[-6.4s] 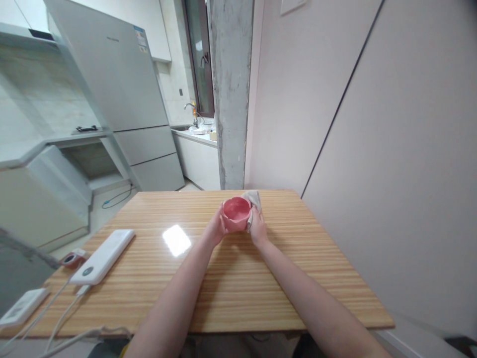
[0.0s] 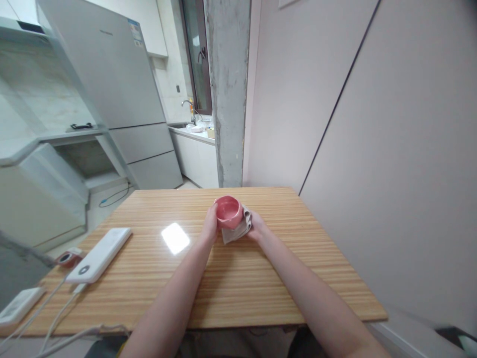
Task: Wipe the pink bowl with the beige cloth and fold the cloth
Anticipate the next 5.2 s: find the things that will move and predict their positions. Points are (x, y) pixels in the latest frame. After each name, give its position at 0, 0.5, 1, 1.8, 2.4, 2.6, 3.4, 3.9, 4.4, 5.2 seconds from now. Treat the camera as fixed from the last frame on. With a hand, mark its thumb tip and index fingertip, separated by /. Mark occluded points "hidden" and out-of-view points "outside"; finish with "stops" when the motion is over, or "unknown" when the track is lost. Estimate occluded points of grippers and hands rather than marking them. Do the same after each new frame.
pink bowl: hidden (221, 208) (232, 203) (289, 198) stops
beige cloth: (238, 229) (234, 227) (232, 232) (234, 222) (233, 228) (226, 223) (234, 213) (233, 213) (232, 215) (230, 219)
right hand: (239, 205)/(234, 203) (234, 209)/(230, 212) (231, 219)/(235, 208) (280, 202)/(286, 201) (239, 222)/(247, 227) (241, 231)/(246, 230) (258, 210)/(259, 199) (260, 215)/(259, 206) (258, 215)/(256, 207) (243, 224)/(240, 220)

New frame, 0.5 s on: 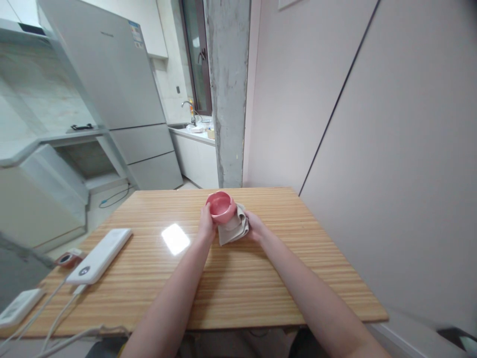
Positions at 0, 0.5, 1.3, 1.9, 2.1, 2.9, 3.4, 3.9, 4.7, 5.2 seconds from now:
pink bowl: (221, 208) (232, 203) (289, 198) stops
beige cloth: (234, 228) (232, 232) (234, 222) (233, 228) (226, 223) (234, 213) (233, 213) (232, 215) (230, 220) (238, 223)
left hand: (209, 201)/(213, 200) (221, 200)/(224, 200) (236, 234)/(238, 231) (226, 217)/(228, 216) (213, 204)/(214, 204) (207, 206)/(207, 205) (206, 207)/(207, 209) (210, 216)/(202, 207) (219, 211)/(221, 196) (239, 217)/(240, 210)
right hand: (234, 210)/(230, 213) (231, 220)/(235, 208) (280, 203)/(286, 201) (239, 222)/(247, 227) (241, 231)/(246, 230) (258, 210)/(259, 199) (260, 216)/(259, 206) (258, 215)/(256, 207) (243, 224)/(240, 220) (249, 221)/(247, 223)

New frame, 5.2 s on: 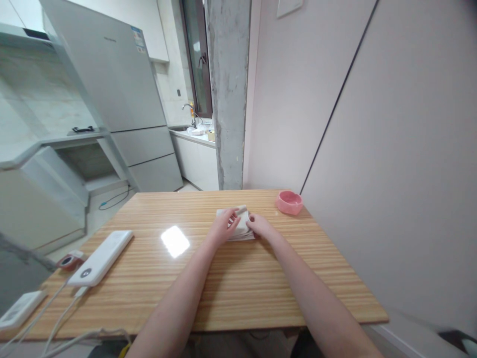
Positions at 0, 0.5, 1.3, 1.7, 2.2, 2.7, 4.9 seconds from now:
pink bowl: (289, 203) (289, 203) (289, 203) (289, 203) (287, 201) (255, 198) (158, 214)
beige cloth: (238, 226) (305, 249) (309, 248) (309, 248) (309, 248) (309, 248) (175, 243)
left hand: (239, 220)/(240, 212) (233, 219)/(233, 226) (233, 228)/(237, 225) (233, 228)/(237, 225) (236, 226)/(237, 231) (233, 218)/(232, 205) (168, 234)/(163, 212)
right hand: (249, 223)/(247, 225) (312, 242)/(310, 237) (225, 222)/(222, 221) (225, 222)/(222, 222) (279, 202)/(288, 196) (253, 209)/(256, 206) (238, 212)/(241, 214)

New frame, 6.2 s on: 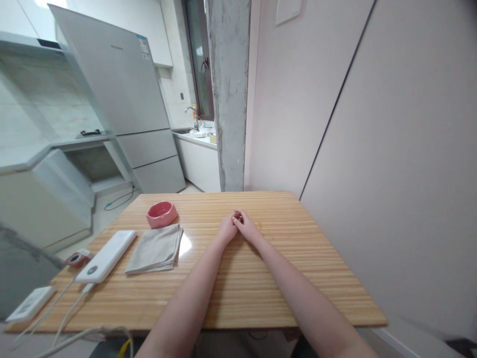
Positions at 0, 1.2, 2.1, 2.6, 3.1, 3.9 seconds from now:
pink bowl: (162, 215) (197, 203) (240, 217) (238, 219) (248, 229) hidden
beige cloth: (156, 249) (156, 249) (156, 249) (161, 246) (234, 210) (241, 212)
left hand: (241, 220)/(243, 217) (200, 208)/(198, 212) (242, 227)/(241, 220) (144, 246)/(136, 239) (227, 200)/(223, 185) (229, 217)/(232, 218)
right hand: (233, 218)/(233, 212) (246, 207)/(243, 207) (248, 215)/(245, 207) (250, 208)/(244, 206) (243, 210)/(238, 201) (236, 229)/(236, 222)

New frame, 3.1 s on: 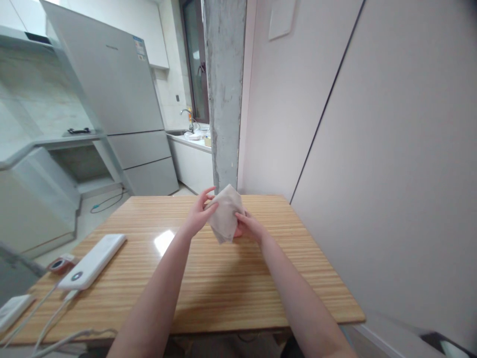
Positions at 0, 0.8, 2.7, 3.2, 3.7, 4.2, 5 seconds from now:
pink bowl: (239, 232) hidden (220, 211) stops
left hand: (219, 204)/(215, 189) (222, 220)/(225, 221) (222, 211)/(211, 201) (222, 214)/(214, 200) (224, 213)/(215, 202) (220, 212)/(215, 203) (226, 212)/(214, 205)
right hand: (235, 213)/(230, 204) (228, 232)/(228, 225) (228, 225)/(224, 226) stops

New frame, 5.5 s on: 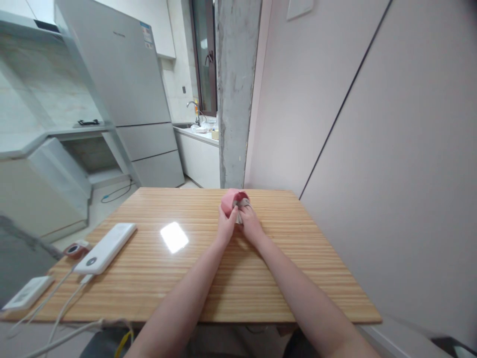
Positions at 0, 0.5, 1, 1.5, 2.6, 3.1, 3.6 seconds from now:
pink bowl: (233, 202) (230, 203) (232, 204) hidden (230, 204) (233, 206) (238, 215)

